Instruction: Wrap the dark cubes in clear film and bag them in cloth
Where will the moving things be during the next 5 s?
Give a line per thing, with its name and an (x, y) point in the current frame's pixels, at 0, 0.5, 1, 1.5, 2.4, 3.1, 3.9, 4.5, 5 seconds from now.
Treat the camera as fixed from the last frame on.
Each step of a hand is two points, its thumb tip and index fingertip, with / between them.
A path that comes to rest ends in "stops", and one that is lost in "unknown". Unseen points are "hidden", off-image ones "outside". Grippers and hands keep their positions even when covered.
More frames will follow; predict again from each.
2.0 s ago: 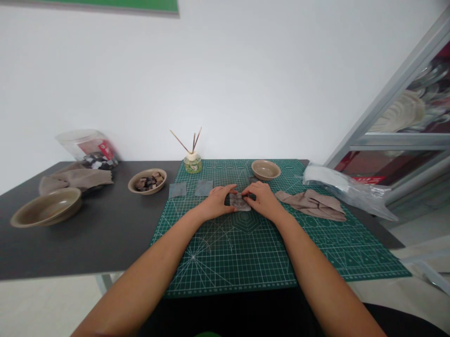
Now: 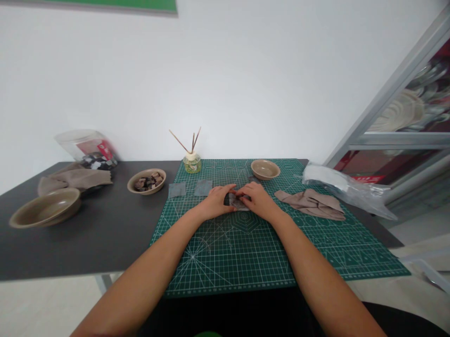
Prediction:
small grey square sheet: (239, 202) (240, 202) (240, 202) (240, 201) (241, 202) (240, 202) (240, 201) (240, 200) (237, 187)
small dark cube: (238, 196) (243, 196) (242, 196) (239, 198) (242, 195) (241, 195) (241, 197) (247, 190) (238, 195)
left hand: (235, 210)/(236, 186) (235, 210)/(238, 186) (235, 210)/(238, 186) (234, 209)/(237, 185) (235, 210)/(239, 185) (234, 209)/(239, 185) (235, 210)/(239, 186) (235, 207)/(238, 185) (216, 187)/(212, 173)
right hand: (243, 198)/(237, 197) (245, 199)/(241, 198) (244, 199)/(238, 197) (245, 195)/(240, 193) (243, 197)/(243, 194) (242, 194)/(243, 193) (242, 199)/(241, 196) (246, 191)/(246, 190) (238, 199)/(235, 196)

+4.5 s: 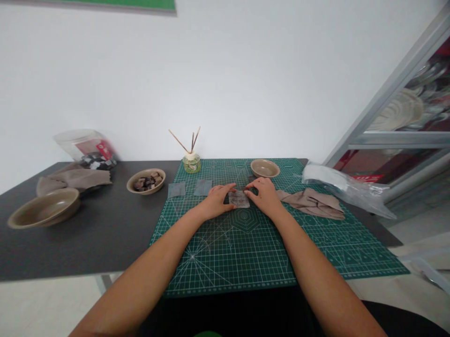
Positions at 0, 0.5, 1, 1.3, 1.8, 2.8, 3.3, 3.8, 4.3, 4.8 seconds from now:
small grey square sheet: (239, 199) (236, 186) (237, 184) (238, 176) stops
small grey square sheet: (202, 188) hidden hidden hidden (201, 179) (231, 200) stops
small dark cube: (247, 189) (238, 195) (239, 192) (241, 189) (245, 187) (239, 194) (240, 197) stops
left hand: (234, 206)/(237, 185) (215, 186)/(211, 173) (214, 190)/(208, 172) (206, 188)/(205, 173) (200, 182)/(203, 166) (230, 208)/(236, 194) (230, 206)/(237, 197) stops
right hand: (245, 191)/(245, 189) (237, 198)/(235, 196) (239, 195)/(236, 191) (241, 193)/(239, 190) (244, 189)/(243, 185) (240, 197)/(237, 195) (239, 201)/(237, 198) (238, 200)/(237, 197) (240, 200)/(239, 198) (244, 191)/(241, 192)

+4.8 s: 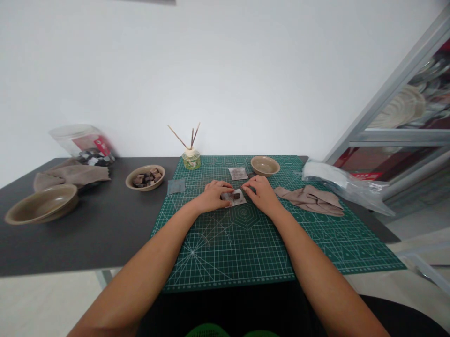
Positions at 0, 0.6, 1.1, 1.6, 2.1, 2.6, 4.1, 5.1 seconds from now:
right hand: (244, 188)/(241, 189) (241, 190)/(240, 189) (238, 199)/(236, 197) (240, 198)/(238, 196) (240, 203)/(238, 200) (242, 198)/(240, 196) (241, 194)/(241, 197) (245, 195)/(244, 197)

